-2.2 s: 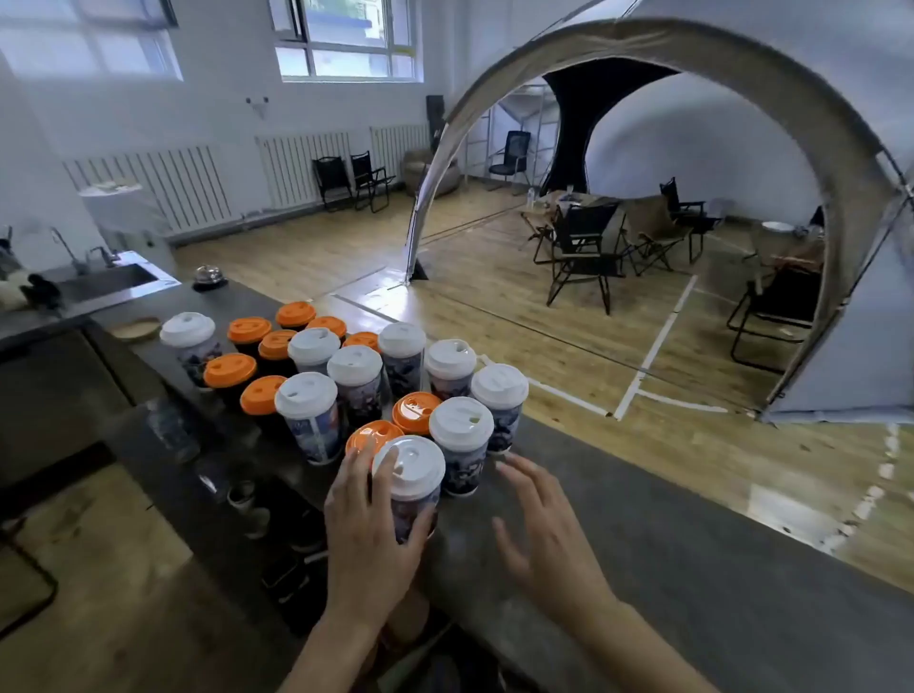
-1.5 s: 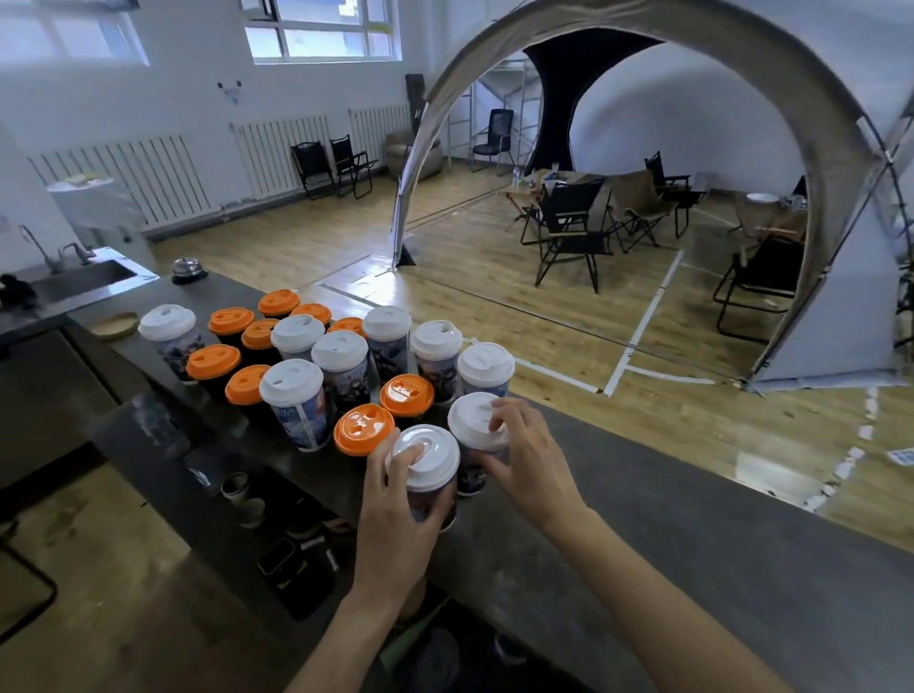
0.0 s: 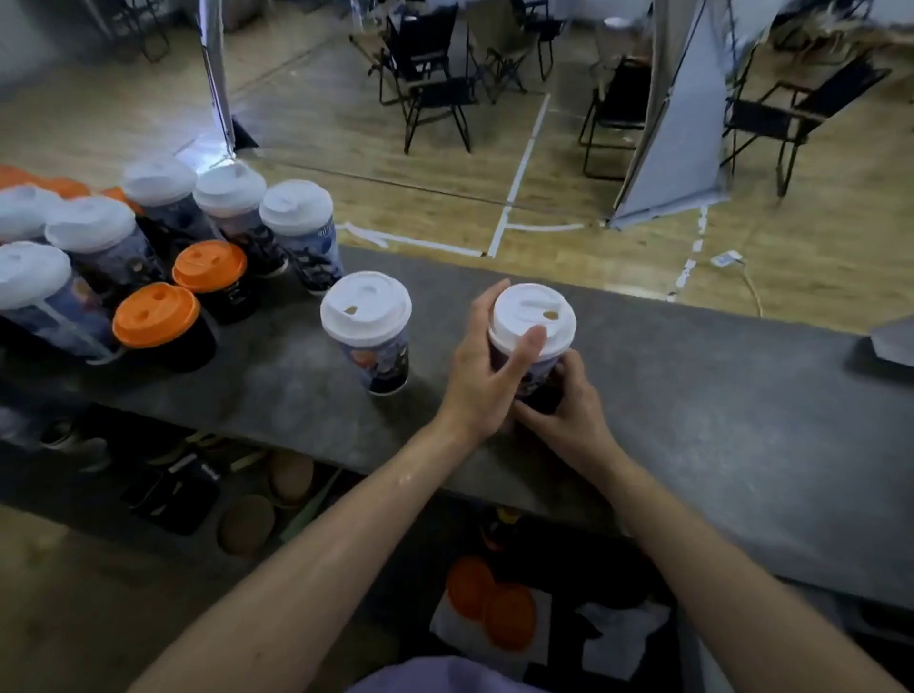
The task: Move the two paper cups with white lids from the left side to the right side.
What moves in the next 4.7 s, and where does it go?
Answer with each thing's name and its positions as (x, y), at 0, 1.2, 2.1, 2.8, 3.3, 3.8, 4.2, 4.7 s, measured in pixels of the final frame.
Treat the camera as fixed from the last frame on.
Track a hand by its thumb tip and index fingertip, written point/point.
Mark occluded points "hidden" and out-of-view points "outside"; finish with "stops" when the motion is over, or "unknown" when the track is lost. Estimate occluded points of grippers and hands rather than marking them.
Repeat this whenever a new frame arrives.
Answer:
white-lidded printed paper cup: (533, 343) (548, 358) (548, 359) (550, 353) (546, 357) (552, 356) stops
left hand: (538, 332)/(507, 287) (522, 293)/(545, 320) (515, 305)/(551, 327) (511, 309)/(544, 325) (527, 292)/(552, 323) (515, 301)/(551, 326) (518, 306)/(542, 321) (509, 308)/(537, 317)

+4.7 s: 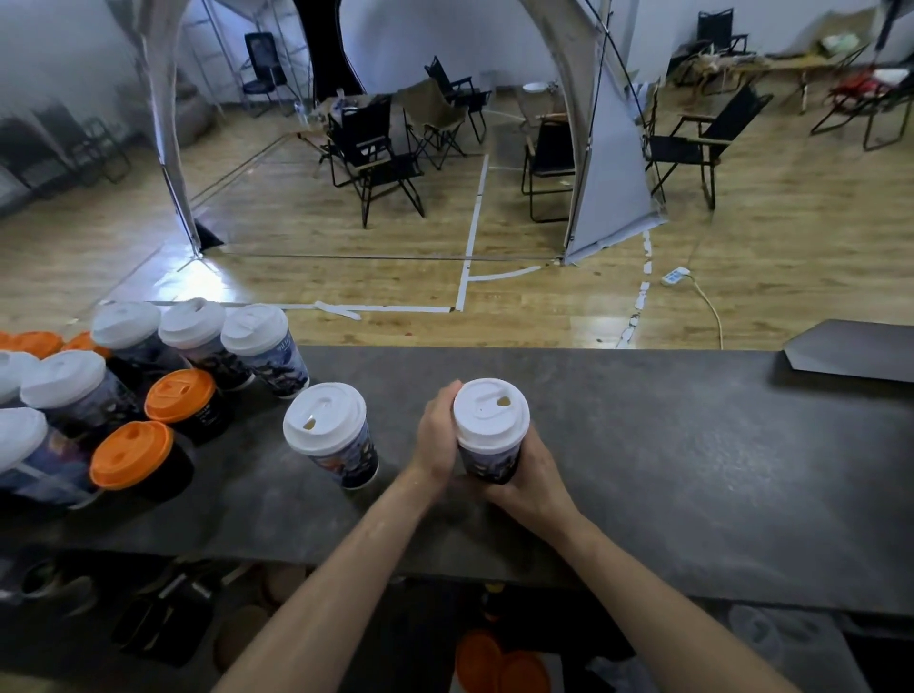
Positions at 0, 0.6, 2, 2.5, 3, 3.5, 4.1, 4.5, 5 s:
white-lidded printed paper cup: (333, 436) (333, 436) (333, 436) (371, 451) (462, 477) stops
white-lidded printed paper cup: (490, 430) (494, 433) (496, 400) (494, 381) stops
left hand: (453, 391)/(477, 398) (466, 380)/(492, 398) (443, 401)/(430, 362) (403, 459)/(364, 392) (406, 457)/(434, 427) (421, 436)/(456, 427) (436, 427)/(467, 426) (428, 435)/(467, 433) (431, 441)/(460, 432)
right hand: (458, 480)/(493, 411) (468, 480)/(497, 410) (473, 450)/(499, 404) (509, 473)/(532, 435) (438, 527)/(468, 449) (438, 522)/(468, 443) (444, 523)/(462, 456) (441, 522)/(465, 448) (435, 526)/(467, 448)

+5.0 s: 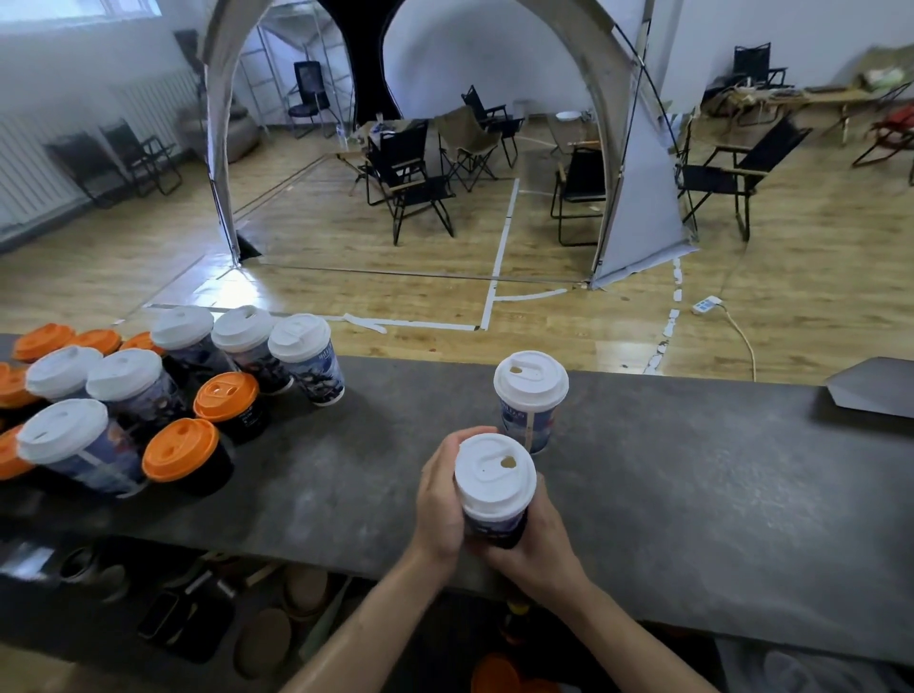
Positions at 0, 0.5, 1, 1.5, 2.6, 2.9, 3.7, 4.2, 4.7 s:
white-lidded printed paper cup: (496, 490) (500, 491) (503, 493) (503, 495) (509, 486) (503, 487) (495, 483) (505, 495) (474, 380)
left hand: (465, 453)/(494, 446) (468, 435)/(506, 451) (475, 424)/(515, 451) (481, 429)/(518, 449) (478, 437)/(513, 444) (465, 438)/(506, 445) (472, 438)/(498, 440) (462, 451)/(495, 461) (460, 321)/(468, 319)
right hand: (466, 539)/(500, 463) (471, 534)/(494, 465) (471, 534)/(502, 459) (471, 537)/(494, 465) (478, 532)/(507, 460) (476, 536)/(507, 463) (482, 533)/(498, 461) (494, 550)/(498, 482) (484, 397)/(446, 422)

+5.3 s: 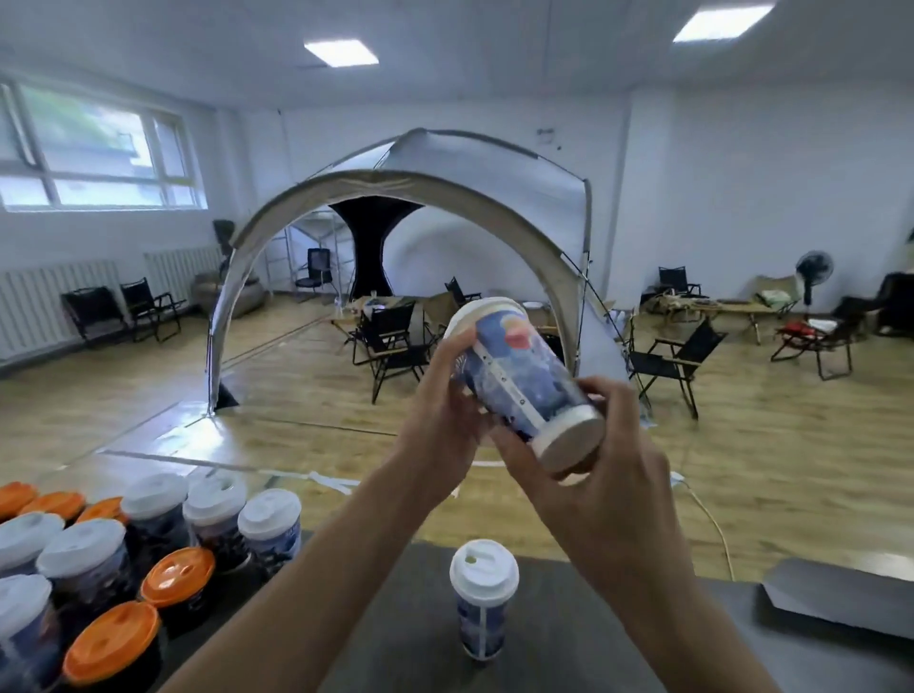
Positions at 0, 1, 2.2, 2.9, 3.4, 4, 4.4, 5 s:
white-lidded printed paper cup: (521, 383) (583, 256) (547, 283) (536, 324) (532, 333) (521, 336) (519, 344) (525, 354)
left hand: (485, 333)/(505, 342) (566, 189)/(564, 209) (559, 233)/(528, 229) (540, 260)/(514, 217) (532, 277)/(516, 254) (522, 282)/(505, 266) (508, 298)/(501, 273) (507, 306)/(501, 284)
right hand: (495, 443)/(568, 389) (655, 236)/(539, 304) (584, 269)/(507, 314) (543, 337)/(500, 366) (556, 323)/(484, 367) (560, 324)/(463, 353) (561, 339)/(468, 377) (582, 347)/(485, 379)

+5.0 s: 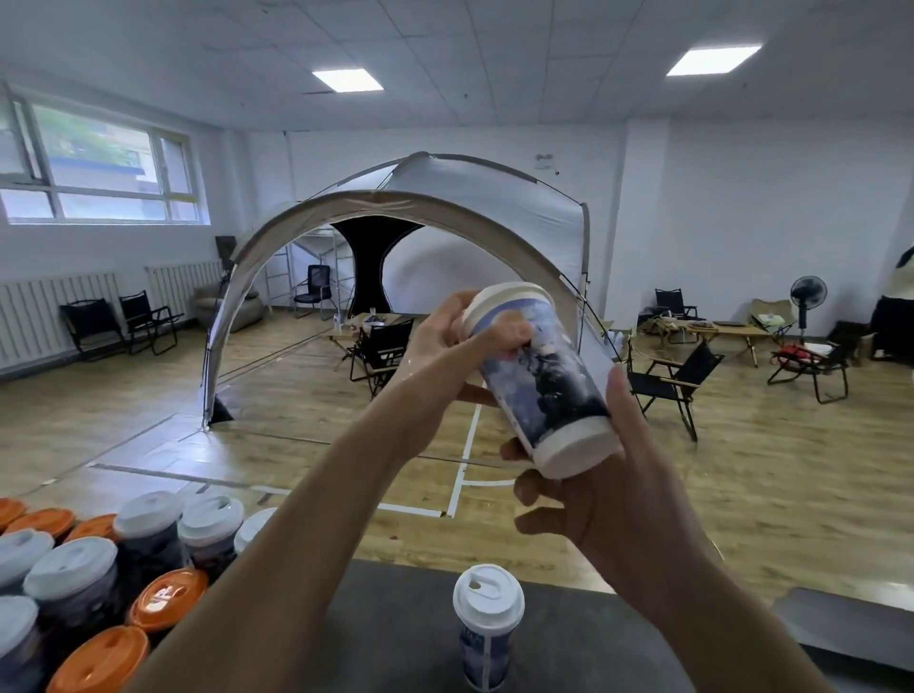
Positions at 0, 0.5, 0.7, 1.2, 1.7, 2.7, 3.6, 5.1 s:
white-lidded printed paper cup: (541, 379) (530, 378) (530, 388) (545, 404) (566, 539) outside outside outside
white-lidded printed paper cup: (487, 624) (487, 624) (487, 624) (487, 624) (487, 624) (671, 678) (790, 674) (828, 523)
left hand: (521, 330)/(513, 307) (505, 341)/(523, 335) (514, 346)/(511, 318) (545, 350)/(525, 333) (575, 543)/(534, 450) outside/(654, 616) (784, 649)/(723, 584) (709, 416)/(712, 428)
right hand: (598, 373)/(498, 403) (565, 382)/(468, 420) (577, 381)/(493, 420) (578, 390)/(495, 424) (530, 591)/(561, 548) outside outside/(768, 680) (757, 558)/(750, 519)

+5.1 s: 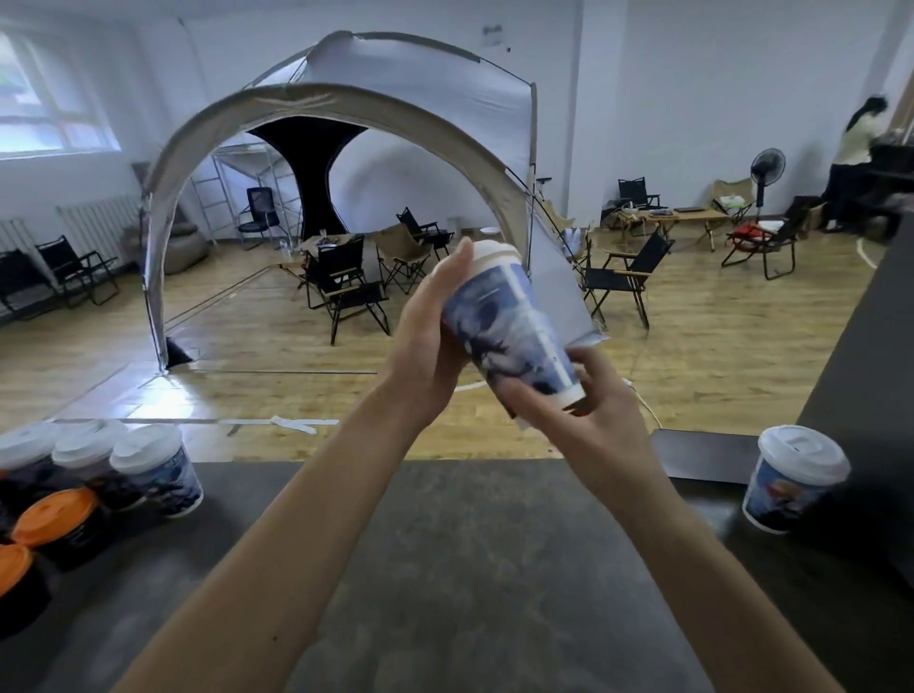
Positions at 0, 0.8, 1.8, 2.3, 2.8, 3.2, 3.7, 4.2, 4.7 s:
white-lidded printed paper cup: (508, 329) (526, 317) (514, 326) (505, 325) (498, 334) (512, 328) (492, 338) (501, 333) (503, 333)
left hand: (479, 255)/(509, 274) (471, 248)/(516, 265) (498, 258)/(523, 276) (513, 271)/(501, 273) (495, 276)/(491, 278) (500, 283)/(484, 244) (504, 285)/(473, 259) (502, 299)/(481, 263) (504, 297)/(478, 272)
right hand: (500, 385)/(530, 357) (509, 394)/(579, 311) (544, 343)/(496, 371) (545, 335)/(485, 380) (547, 353)/(472, 389) (566, 347)/(479, 385) (534, 368)/(466, 402) (558, 355)/(480, 391) (583, 354)/(482, 393)

